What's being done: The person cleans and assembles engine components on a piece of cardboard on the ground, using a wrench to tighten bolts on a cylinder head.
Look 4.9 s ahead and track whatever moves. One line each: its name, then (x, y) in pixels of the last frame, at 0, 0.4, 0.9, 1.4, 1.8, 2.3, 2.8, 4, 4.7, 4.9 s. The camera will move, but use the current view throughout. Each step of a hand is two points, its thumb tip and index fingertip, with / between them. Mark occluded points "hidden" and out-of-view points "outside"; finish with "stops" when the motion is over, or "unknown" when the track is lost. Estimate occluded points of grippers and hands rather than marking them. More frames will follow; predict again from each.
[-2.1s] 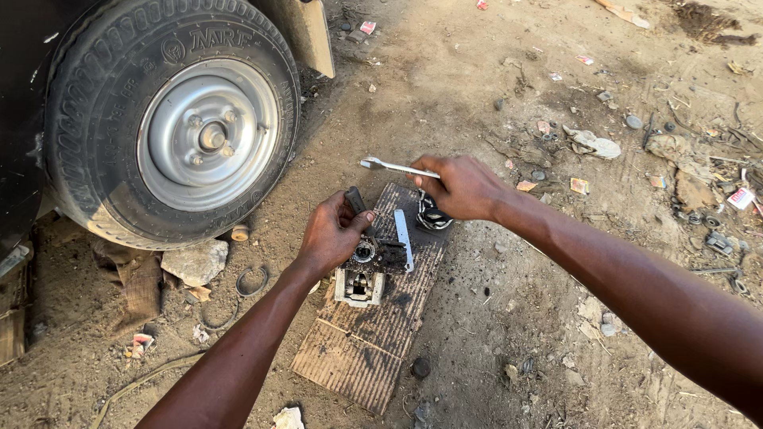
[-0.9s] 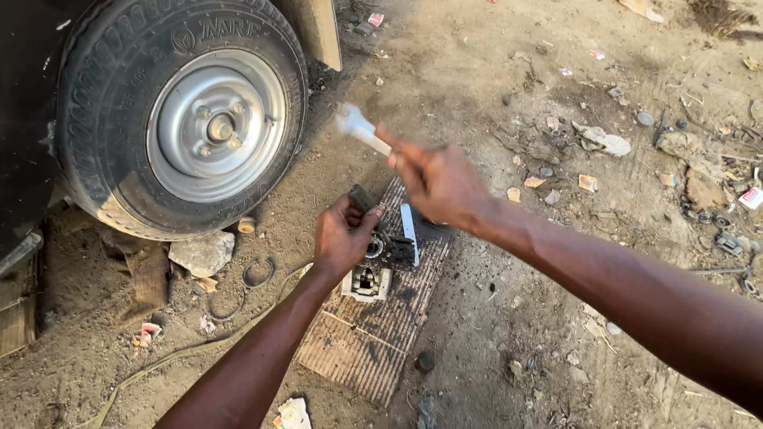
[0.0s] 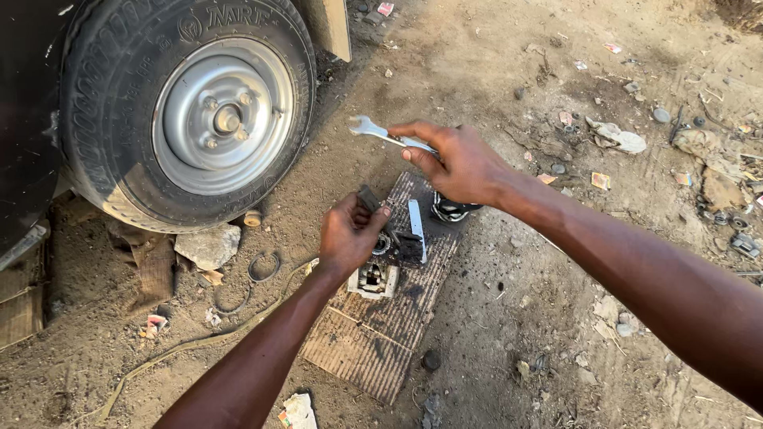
silver open-ended wrench: (405, 142) (399, 139) (387, 166) (412, 128) (398, 137) (409, 143) (407, 165) (405, 169) (394, 153) (393, 150)
right hand: (409, 158)/(393, 135) (407, 161)/(391, 131) (390, 177)/(372, 160) (415, 146)/(401, 119) (399, 153)/(381, 126) (414, 161)/(400, 133) (409, 182)/(394, 164) (413, 172)/(376, 153) (408, 170)/(382, 140) (400, 169)/(382, 140)

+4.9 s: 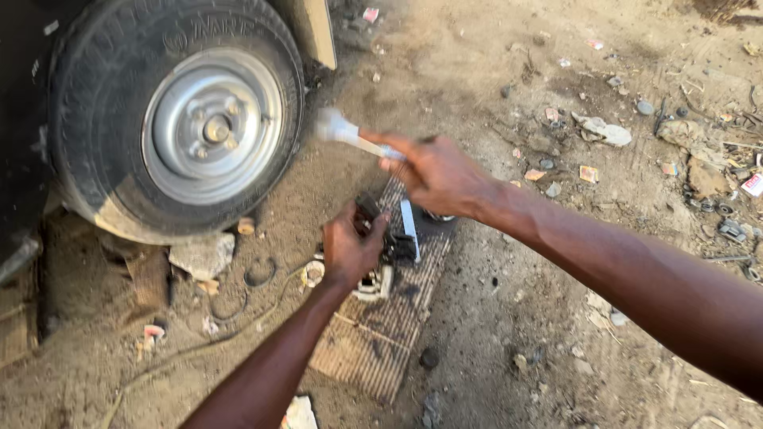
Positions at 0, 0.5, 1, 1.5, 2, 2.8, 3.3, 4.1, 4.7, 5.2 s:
silver open-ended wrench: (379, 148) (379, 173) (379, 209) (367, 217) (353, 213) (324, 202) (325, 189) (328, 204) (363, 231) (337, 219)
black-handled screwdriver: (368, 212) (367, 221) (363, 228) (359, 232) (357, 228) (360, 233) (364, 231) (360, 238) (366, 245) (366, 246)
left hand: (381, 216)/(373, 216) (384, 224)/(374, 214) (381, 230)/(370, 225) (379, 229)/(368, 225) (374, 230)/(366, 221) (375, 238)/(367, 232) (382, 238)/(376, 237) (383, 242)/(376, 238) (384, 241)/(371, 241) (385, 246)/(370, 236)
right hand: (387, 167)/(368, 139) (382, 178)/(360, 163) (384, 207)/(364, 205) (390, 219)/(363, 215) (383, 211)/(346, 205) (358, 211)/(309, 200) (350, 208)/(320, 190) (361, 217)/(347, 213) (373, 243)/(360, 234) (375, 230)/(336, 216)

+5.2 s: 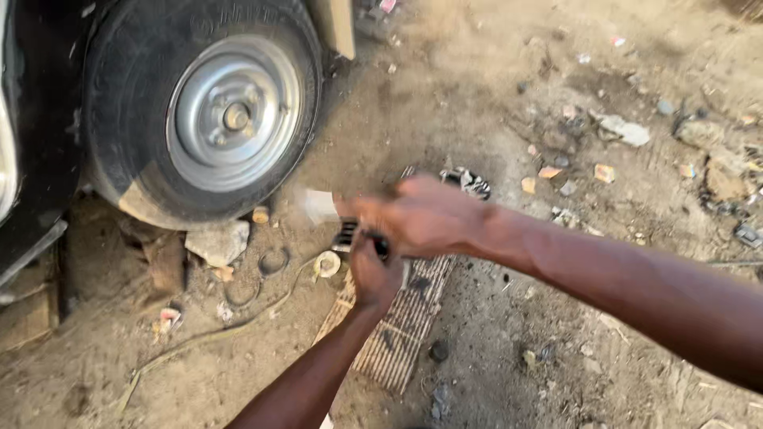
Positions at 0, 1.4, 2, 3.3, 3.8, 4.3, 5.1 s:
silver open-ended wrench: (353, 211) (455, 179) (464, 176) (388, 215) (384, 171) (392, 201) (411, 211)
black-handled screwdriver: (378, 240) (381, 217) (394, 206) (391, 232) (392, 224) (399, 229) (405, 232)
left hand: (397, 240)/(383, 229) (397, 217)/(388, 218) (415, 208)/(400, 211) (414, 231)/(404, 225) (414, 230)/(404, 215) (415, 238)/(408, 221) (416, 240)/(412, 228)
right hand: (390, 223)/(352, 208) (469, 185)/(456, 184) (484, 185)/(464, 182) (404, 217)/(392, 214) (405, 185)/(379, 170) (440, 206)/(391, 202) (469, 221)/(410, 212)

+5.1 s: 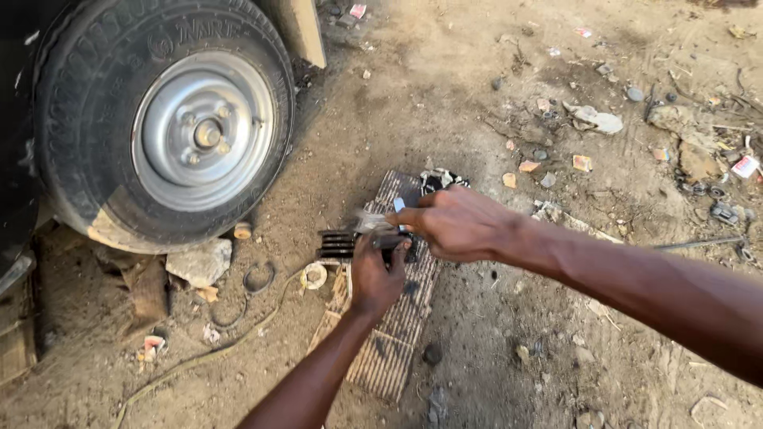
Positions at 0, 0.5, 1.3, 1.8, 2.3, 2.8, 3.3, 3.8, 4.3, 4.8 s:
silver open-ended wrench: (391, 222) (370, 243) (376, 218) (402, 218) (464, 197) (436, 210) (442, 224) (465, 211) (444, 218) (375, 224)
black-handled screwdriver: (387, 242) (387, 241) (385, 240) (392, 241) (420, 243) (438, 241) (432, 240) (455, 234) (436, 237) hidden
left hand: (399, 249)/(395, 238) (398, 250)/(398, 241) (405, 244)/(395, 231) (418, 260)/(400, 243) (406, 269)/(420, 219) (413, 266)/(435, 226) (408, 275)/(393, 222) (401, 275)/(389, 226) (400, 275)/(385, 230) (393, 273)/(367, 262)
right hand: (448, 228)/(390, 222) (420, 247)/(366, 243) (426, 219)/(372, 225) (448, 224)/(400, 215) (470, 206)/(465, 196) (431, 228)/(448, 230) (440, 243)/(445, 239) (466, 231)/(464, 231) (446, 235)/(448, 233) (389, 248)/(403, 244)

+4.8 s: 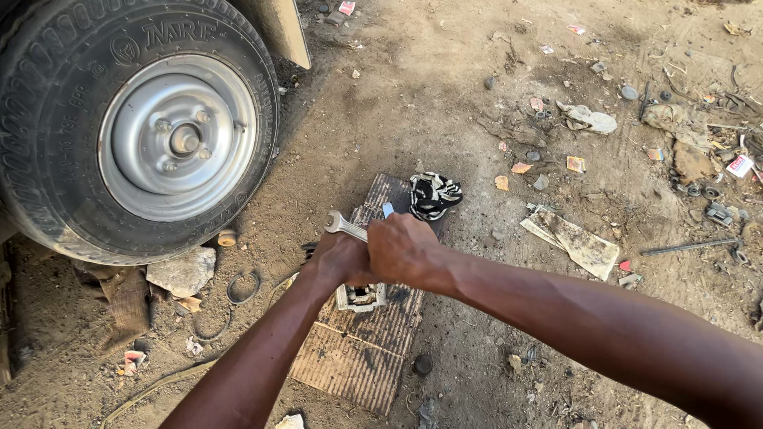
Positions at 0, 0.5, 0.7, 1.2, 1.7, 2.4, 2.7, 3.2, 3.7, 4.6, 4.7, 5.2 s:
silver open-ended wrench: (361, 234) (363, 222) (374, 217) (410, 218) (413, 221) (408, 221) (402, 224) (429, 230) (443, 249) (425, 222) (421, 218) (430, 205)
black-handled screwdriver: hidden hidden hidden (405, 247) (411, 242) (410, 238) (406, 238) (426, 234) (437, 285) stops
black and silver finned cylinder head: (362, 269) (356, 271) (357, 271) (362, 268) (361, 266) (365, 266) (365, 268) (365, 269) (360, 264) (351, 245) (349, 245) (346, 256)
left hand: (383, 282)/(356, 271) (390, 288)/(365, 263) (388, 288)/(368, 263) (395, 284)/(394, 242) (386, 282)/(386, 240) (381, 285)/(382, 236) (376, 282)/(382, 239) (381, 291)/(382, 242) (385, 283)/(374, 233) (337, 250)/(339, 216) (351, 239)/(343, 175) (331, 268)/(336, 230)
right hand: (376, 259)/(391, 253) (365, 246)/(371, 260) (367, 243)/(365, 254) (413, 246)/(423, 252) (424, 242)/(423, 235) (413, 240)/(408, 239) (413, 241)/(411, 236) (437, 235)/(439, 242) (449, 256)/(450, 262) (436, 230)/(435, 234) (430, 224)/(430, 228) (434, 215)/(428, 228)

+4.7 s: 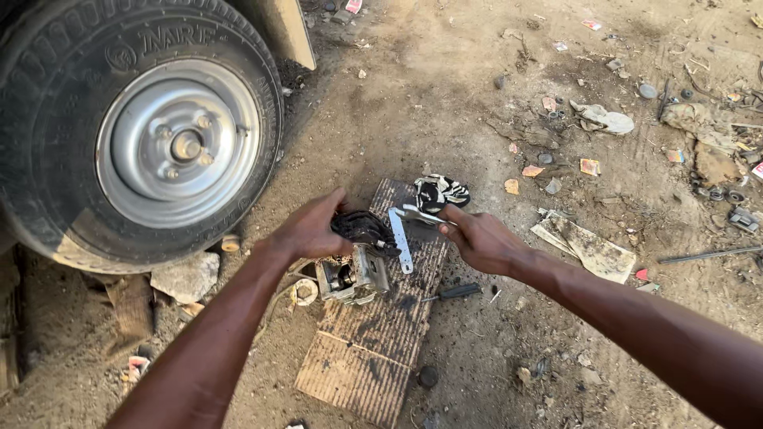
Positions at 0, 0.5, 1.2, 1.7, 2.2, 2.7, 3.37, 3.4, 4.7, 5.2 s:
silver open-ended wrench: (432, 219) (441, 206) (434, 175) (399, 221) (389, 242) (417, 193) (423, 191) (425, 189) (434, 171) (403, 236)
left hand: (358, 242)/(350, 176) (339, 271)/(344, 232) (325, 267)/(333, 236) (334, 265)/(341, 236) (347, 258)/(344, 234) (332, 262)/(337, 229) (334, 259)/(338, 232) (333, 260)/(337, 232) (344, 258)/(344, 228) (370, 262)/(375, 229)
right hand: (441, 227)/(441, 230) (445, 217)/(439, 229) (428, 196)/(414, 210) (402, 212)/(413, 236) (395, 227)/(406, 255) (421, 207)/(421, 226) (418, 207)/(422, 225) (419, 200)/(422, 220) (433, 188)/(433, 210) (410, 233)/(437, 255)

